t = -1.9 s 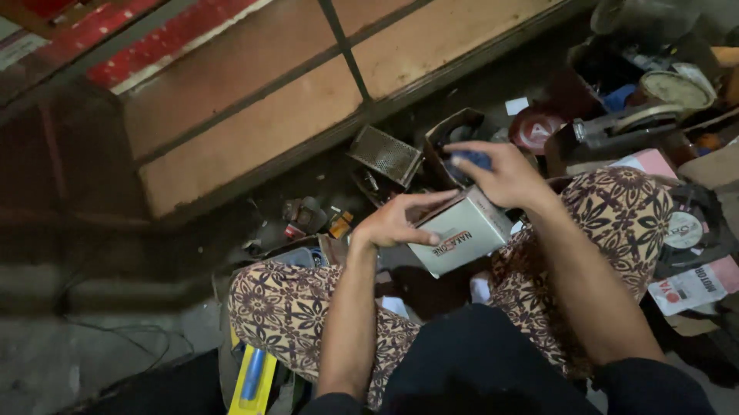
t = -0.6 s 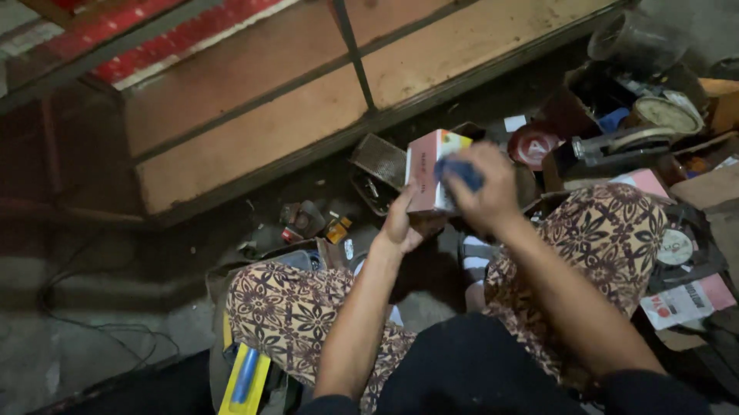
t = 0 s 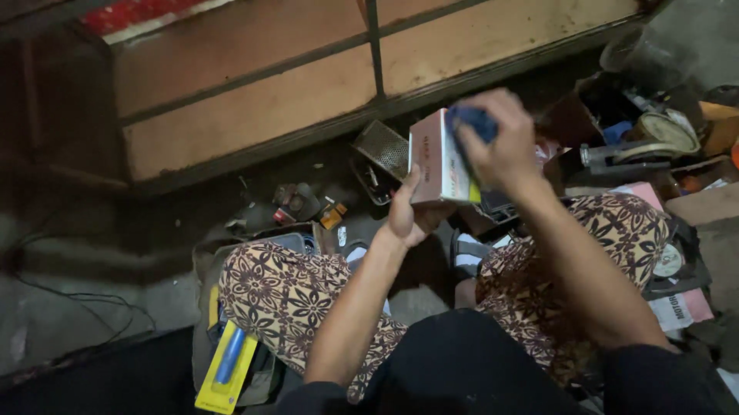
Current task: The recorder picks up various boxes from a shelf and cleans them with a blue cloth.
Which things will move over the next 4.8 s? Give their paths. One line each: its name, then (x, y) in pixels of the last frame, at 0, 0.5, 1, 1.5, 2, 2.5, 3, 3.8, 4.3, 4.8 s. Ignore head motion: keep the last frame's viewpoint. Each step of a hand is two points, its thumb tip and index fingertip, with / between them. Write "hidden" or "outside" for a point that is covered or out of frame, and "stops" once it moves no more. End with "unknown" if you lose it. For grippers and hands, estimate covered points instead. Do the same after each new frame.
small white, pink and yellow cardboard box: (442, 159) (431, 156) (406, 140) (435, 146) (402, 155) (432, 175) (384, 147) (406, 159) (401, 158) (418, 162)
blue cloth: (473, 123) (467, 130) (438, 168) (473, 122) (434, 174) (459, 141) (475, 145) (481, 120) (477, 133) (476, 142)
left hand: (411, 161)/(445, 172) (404, 161)/(434, 167) (378, 152)/(411, 152) (407, 149)/(401, 133) (380, 137)/(405, 148) (410, 165)/(431, 168) (365, 147)/(388, 136) (391, 170)/(410, 152) (382, 178)/(408, 156) (380, 176)/(402, 156)
right hand: (458, 126)/(460, 111) (451, 135)/(455, 120) (422, 174)/(422, 157) (454, 127)/(470, 101) (414, 182)/(422, 164) (443, 138)/(453, 133) (468, 139)/(474, 129) (471, 114)/(479, 108) (465, 129)/(477, 115) (452, 141)/(465, 124)

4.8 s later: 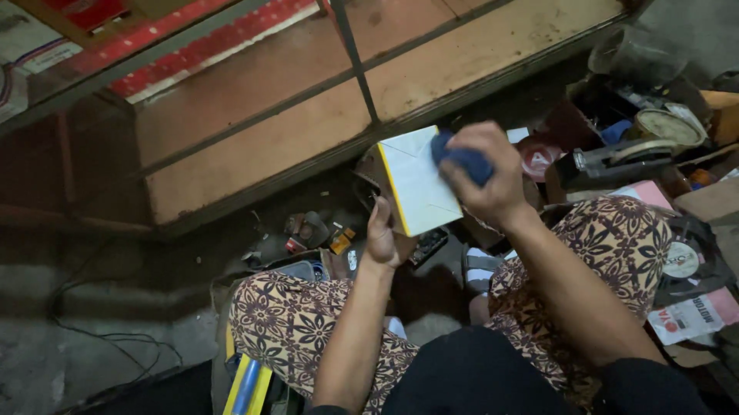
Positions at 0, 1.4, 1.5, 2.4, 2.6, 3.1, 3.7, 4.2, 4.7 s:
small white, pink and yellow cardboard box: (416, 182) (411, 193) (417, 207) (386, 190) (376, 188) (408, 183) (409, 180) (418, 204) (404, 179)
blue cloth: (462, 160) (424, 218) (451, 178) (410, 224) (421, 208) (437, 199) (418, 215) (441, 179) (412, 213)
left hand: (381, 200)/(401, 178) (399, 191)/(401, 181) (406, 195)/(409, 182) (366, 177)/(389, 173) (364, 172)/(382, 167) (362, 181)/(396, 169) (390, 193)/(396, 174) (408, 212)/(405, 181) (385, 192)/(390, 177)
right hand: (439, 162)/(449, 144) (413, 222)/(416, 208) (441, 173)/(443, 169) (398, 245)/(398, 225) (413, 217)/(409, 193) (424, 207)/(421, 187) (404, 222)/(408, 207) (424, 179)/(430, 170) (399, 217)/(401, 206)

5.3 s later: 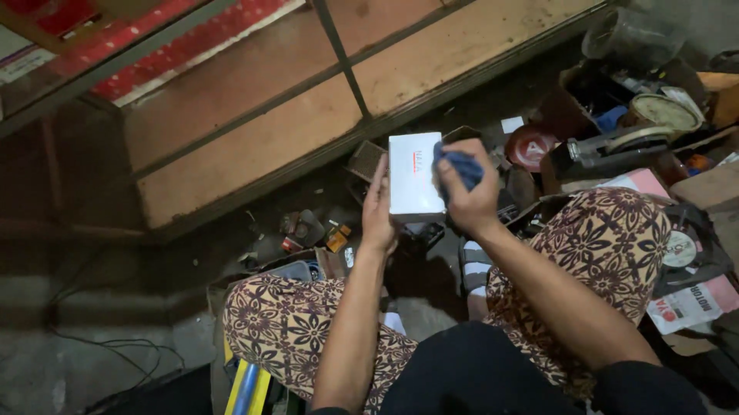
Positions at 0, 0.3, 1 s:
small white, pink and yellow cardboard box: (416, 174) (411, 175) (429, 184)
blue cloth: (460, 168) (435, 179) (464, 151)
left hand: (384, 179)/(383, 158) (401, 184)/(389, 164) (426, 195)/(406, 167)
right hand: (434, 161)/(436, 152) (415, 180)/(420, 165) (443, 151)/(451, 140)

